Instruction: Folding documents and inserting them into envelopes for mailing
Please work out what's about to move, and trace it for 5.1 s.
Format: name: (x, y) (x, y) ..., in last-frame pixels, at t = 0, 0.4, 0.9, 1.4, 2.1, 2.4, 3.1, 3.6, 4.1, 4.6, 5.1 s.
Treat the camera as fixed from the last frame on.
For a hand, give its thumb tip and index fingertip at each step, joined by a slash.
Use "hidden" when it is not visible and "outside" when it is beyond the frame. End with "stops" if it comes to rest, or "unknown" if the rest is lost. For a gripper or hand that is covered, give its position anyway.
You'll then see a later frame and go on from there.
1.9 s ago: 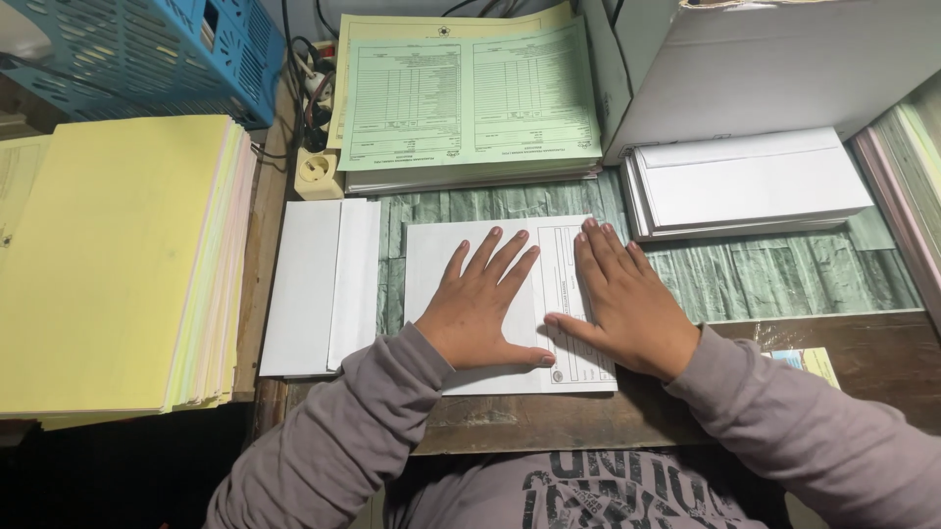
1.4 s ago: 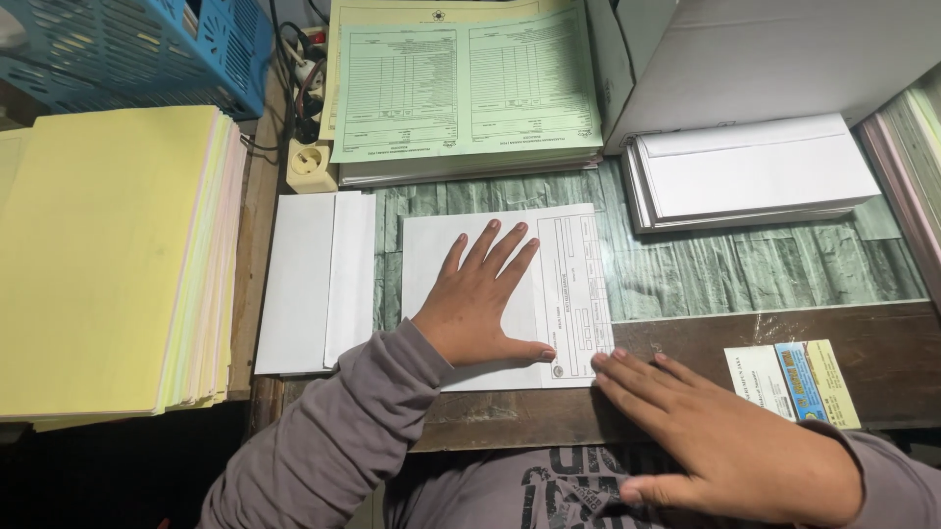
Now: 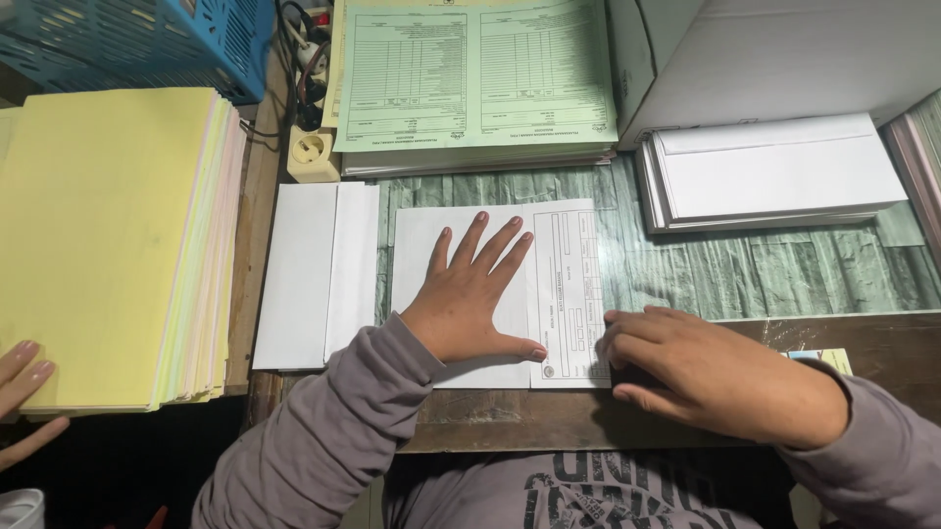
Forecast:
white printed form: (501, 297) (502, 298) (500, 297) (503, 297) (553, 262) (556, 261) (555, 296) (527, 298) (521, 303) stops
left hand: (547, 361)/(530, 234) (551, 361)/(528, 242) (550, 358)/(529, 241) (553, 359)/(528, 234) (388, 241)/(393, 148) (329, 194)/(419, 163) (536, 325)/(534, 263) (512, 315)/(529, 276) (523, 308)/(527, 223) (533, 320)/(524, 233) (535, 316)/(533, 238)
right hand: (612, 398)/(621, 372) (588, 272)/(585, 232) (593, 362)/(605, 348) (594, 285)/(610, 212) (647, 281)/(656, 262) (617, 298)/(618, 263) (603, 298)/(601, 244) (571, 348)/(550, 269) (570, 345)/(546, 291) (571, 339)/(554, 261) (574, 335)/(561, 258)

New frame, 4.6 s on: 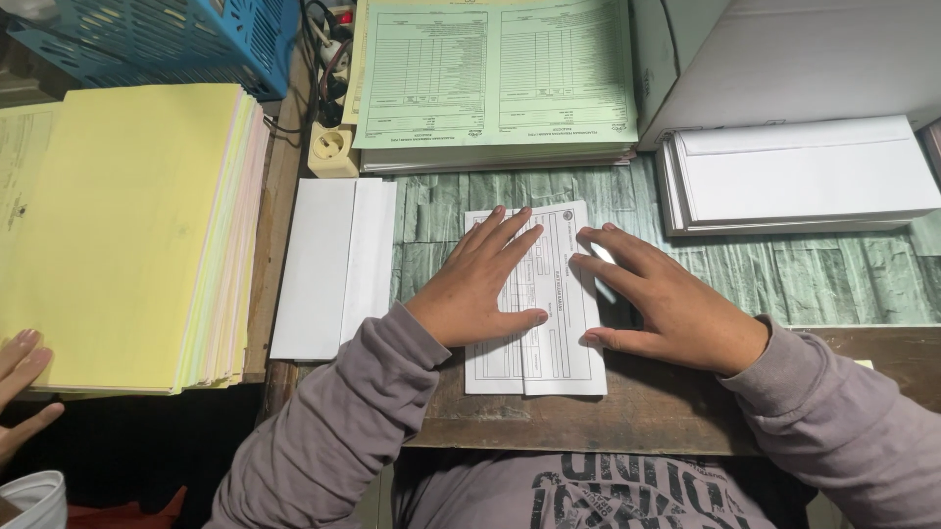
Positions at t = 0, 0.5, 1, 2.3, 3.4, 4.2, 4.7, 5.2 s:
white printed form: (534, 301) (533, 300) (533, 300) (531, 299) (535, 299) (536, 297) (591, 229) (544, 289)
left hand: (545, 318)/(539, 231) (546, 314)/(547, 236) (549, 342)/(548, 240) (547, 361)/(548, 235) (549, 362)/(549, 237) (540, 400)/(554, 226) (512, 266)/(460, 151) (513, 246)/(455, 172)
right hand: (582, 339)/(568, 259) (585, 335)/(575, 256) (584, 341)/(574, 255) (605, 431)/(578, 299) (590, 426)/(587, 314) (575, 309)/(598, 205) (631, 254)/(632, 230) (617, 289)/(583, 291)

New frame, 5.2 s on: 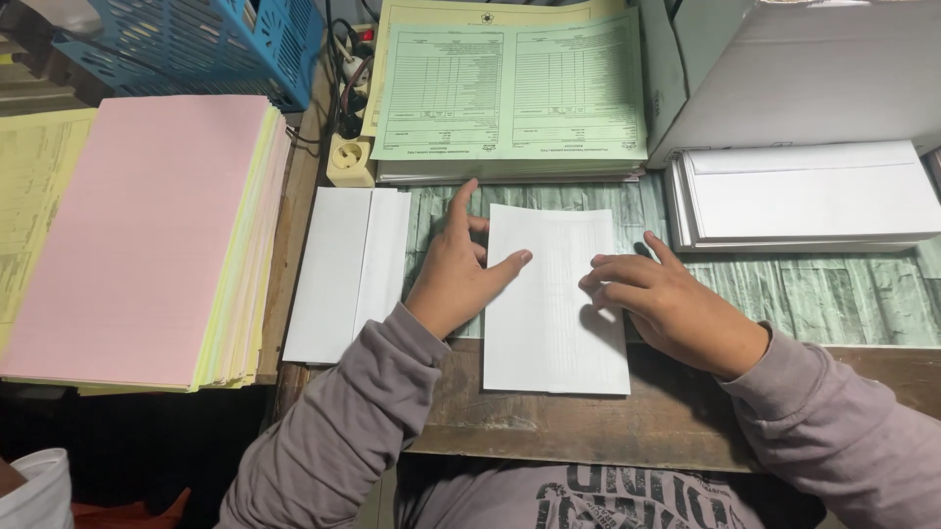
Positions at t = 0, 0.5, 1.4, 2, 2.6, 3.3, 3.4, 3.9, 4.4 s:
white printed form: (554, 300) (567, 300) (584, 300) stops
left hand: (526, 256)/(471, 184) (520, 244)/(513, 226) (574, 331)/(572, 270) (577, 343)/(579, 265) (583, 346)/(582, 262) (586, 350)/(582, 261) (588, 354)/(584, 260) stops
right hand: (626, 302)/(593, 303) (573, 336)/(558, 278) (599, 332)/(598, 237) (613, 373)/(593, 247) (616, 372)/(591, 250) (613, 372)/(589, 250) (613, 372)/(589, 251) (599, 362)/(587, 245) (585, 379)/(580, 246)

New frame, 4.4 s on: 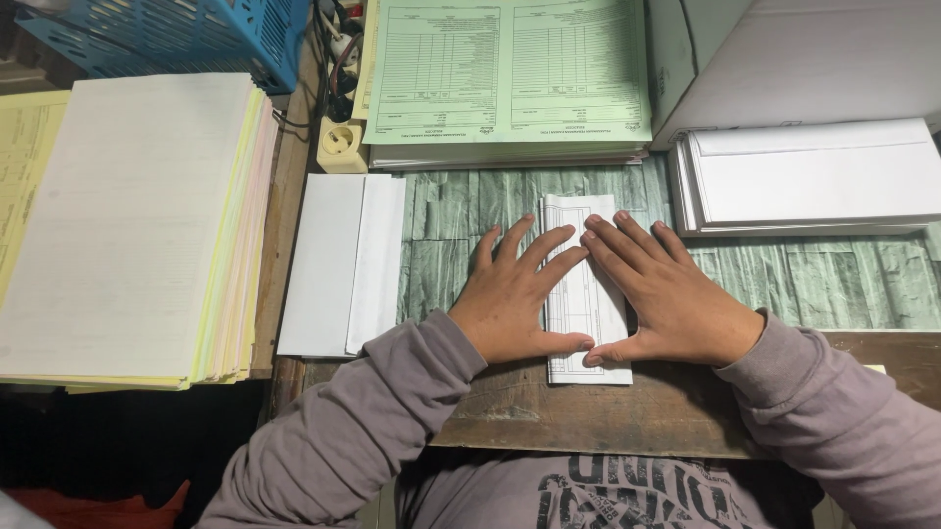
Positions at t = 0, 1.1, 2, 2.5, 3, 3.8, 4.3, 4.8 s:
white printed form: (585, 289) (587, 290) (591, 294) (590, 291) (596, 294) (599, 288) (600, 294) (596, 352)
white envelope: (819, 170) (819, 170) (819, 170) (819, 170) (819, 170) (822, 173) (751, 157) (584, 208)
left hand: (588, 347)/(585, 246) (595, 351)/(587, 247) (560, 363)/(560, 254) (527, 490)/(565, 379) (594, 306)/(557, 209) (616, 320)/(600, 225) (622, 314)/(603, 232) (579, 242)/(578, 206)
right hand: (587, 368)/(581, 232) (616, 352)/(590, 233) (589, 341)/(589, 239) (585, 340)/(588, 242) (589, 338)/(590, 240) (825, 233)/(814, 187) (775, 198)/(789, 190) (585, 275)/(573, 253)

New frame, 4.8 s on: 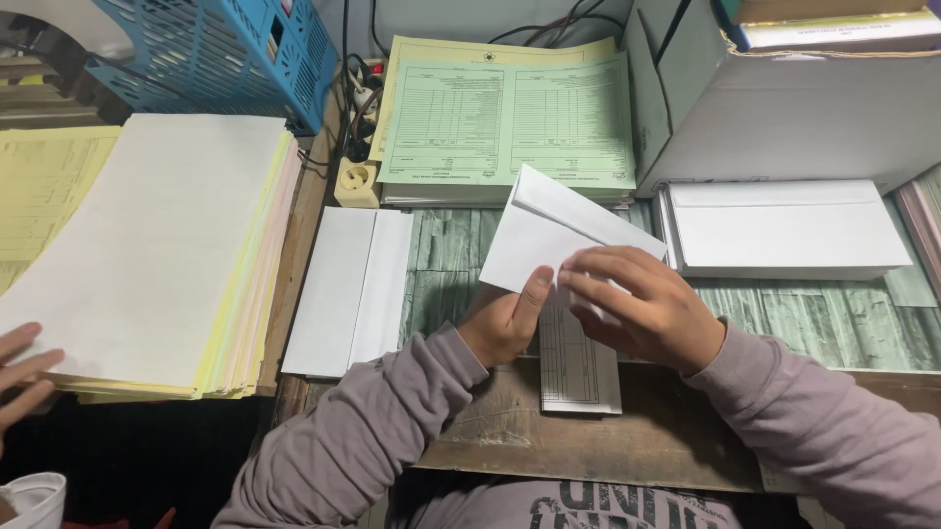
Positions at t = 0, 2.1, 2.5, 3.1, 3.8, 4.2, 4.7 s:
white envelope: (570, 244) (553, 277) (555, 272) (542, 256) (550, 249) (558, 254) (569, 251)
left hand: (566, 274)/(568, 243) (520, 240)/(521, 291) (521, 237)/(516, 291) (563, 254)/(552, 276) (535, 251)/(525, 224) (527, 259)/(493, 194) (559, 293)/(507, 184)

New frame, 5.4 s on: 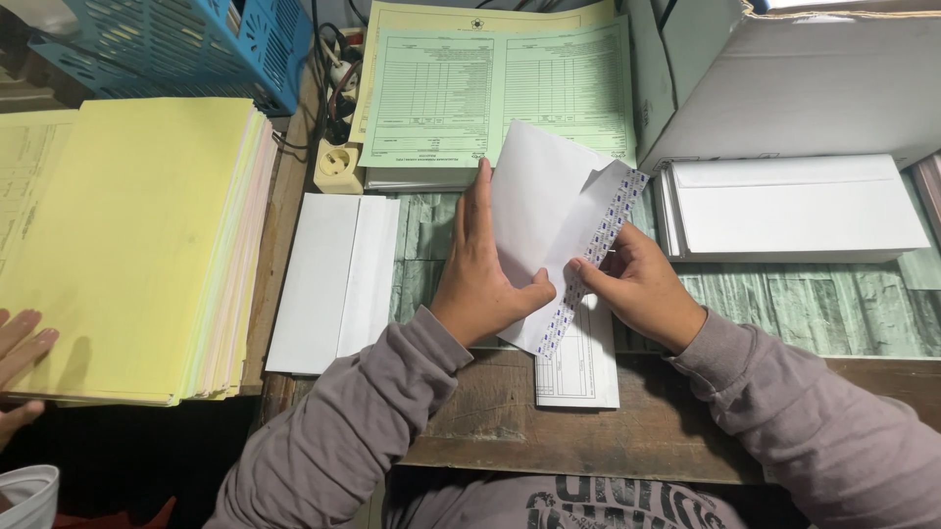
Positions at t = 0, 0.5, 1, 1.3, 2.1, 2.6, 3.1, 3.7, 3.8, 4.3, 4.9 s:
white printed form: (579, 357) (585, 306) (602, 318) (644, 310) (624, 233) (617, 230) (622, 227) (620, 231) (625, 229) (622, 225) (617, 211)
white envelope: (556, 235) (520, 219) (517, 215) (513, 213) (511, 210) (516, 211) (522, 210) (534, 209) (535, 208) (558, 213) (565, 226)
left hand: (543, 277)/(487, 157) (510, 251)/(447, 144) (513, 244)/(449, 152) (514, 237)/(445, 153) (530, 233)/(440, 151) (542, 248)/(445, 154) (548, 253)/(451, 157) (560, 265)/(464, 166) (561, 267)/(464, 168) (556, 260)/(458, 167) (544, 239)/(535, 194)
right hand: (580, 264)/(578, 242) (589, 303)/(551, 296) (601, 315)/(590, 297) (657, 273)/(613, 235) (648, 220)/(631, 184) (620, 230)/(626, 193) (612, 247)/(625, 214) (607, 245)/(615, 231) (609, 246)/(616, 234) (608, 238)/(618, 236) (611, 242)/(593, 225)

